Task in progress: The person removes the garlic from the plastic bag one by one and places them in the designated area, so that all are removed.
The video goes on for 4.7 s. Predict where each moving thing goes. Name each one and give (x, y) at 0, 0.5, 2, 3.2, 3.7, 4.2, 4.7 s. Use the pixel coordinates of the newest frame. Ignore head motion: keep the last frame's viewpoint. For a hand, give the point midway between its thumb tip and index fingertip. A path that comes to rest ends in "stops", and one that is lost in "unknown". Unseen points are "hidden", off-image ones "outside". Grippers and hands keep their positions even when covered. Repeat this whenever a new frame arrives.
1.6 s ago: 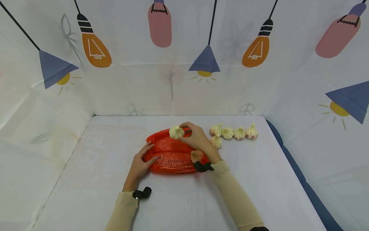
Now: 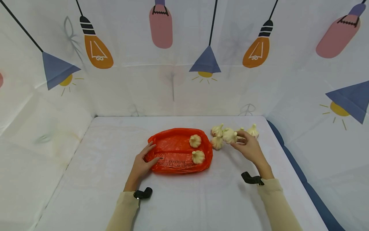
white garlic bulb: (230, 137) (233, 139) (230, 144) stops
right hand: (235, 139) (238, 142) (235, 146) (239, 141) (235, 134) (217, 129) (197, 133)

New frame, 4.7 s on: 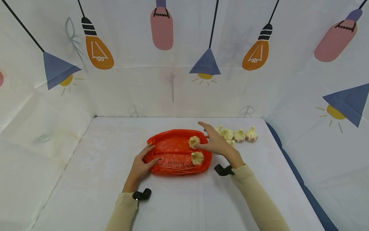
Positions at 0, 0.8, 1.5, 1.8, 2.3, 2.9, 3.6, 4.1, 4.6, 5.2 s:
white garlic bulb: (194, 142) (192, 142) (176, 148) (175, 146) (176, 145) (176, 145) (175, 145) (176, 143) (179, 139) (185, 136)
right hand: (197, 134) (188, 142) (176, 146) (175, 146) (175, 143) (176, 143) (175, 147) (176, 145) (180, 141) (187, 137)

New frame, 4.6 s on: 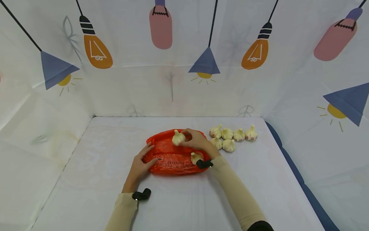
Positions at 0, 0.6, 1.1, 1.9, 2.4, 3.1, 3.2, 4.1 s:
white garlic bulb: (179, 139) (185, 135) (197, 131) (217, 131) (227, 133) (242, 137) (243, 138) (245, 146)
right hand: (179, 140) (186, 136) (200, 132) (221, 132) (231, 136) (247, 140) (249, 141) (250, 147)

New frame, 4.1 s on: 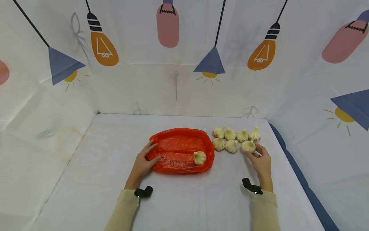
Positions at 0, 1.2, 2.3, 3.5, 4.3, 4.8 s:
right hand: (253, 149) (249, 148) (251, 141) (209, 140) (189, 140) (193, 148)

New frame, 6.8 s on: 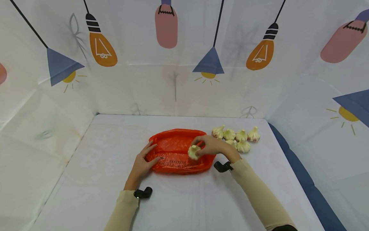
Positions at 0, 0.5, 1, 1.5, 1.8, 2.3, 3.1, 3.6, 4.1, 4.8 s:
white garlic bulb: (194, 152) (197, 147) (208, 140) (227, 137) (240, 138) (253, 141) (260, 144) (260, 146) stops
right hand: (195, 153) (197, 147) (210, 140) (231, 136) (244, 136) (257, 140) (265, 143) (265, 145) stops

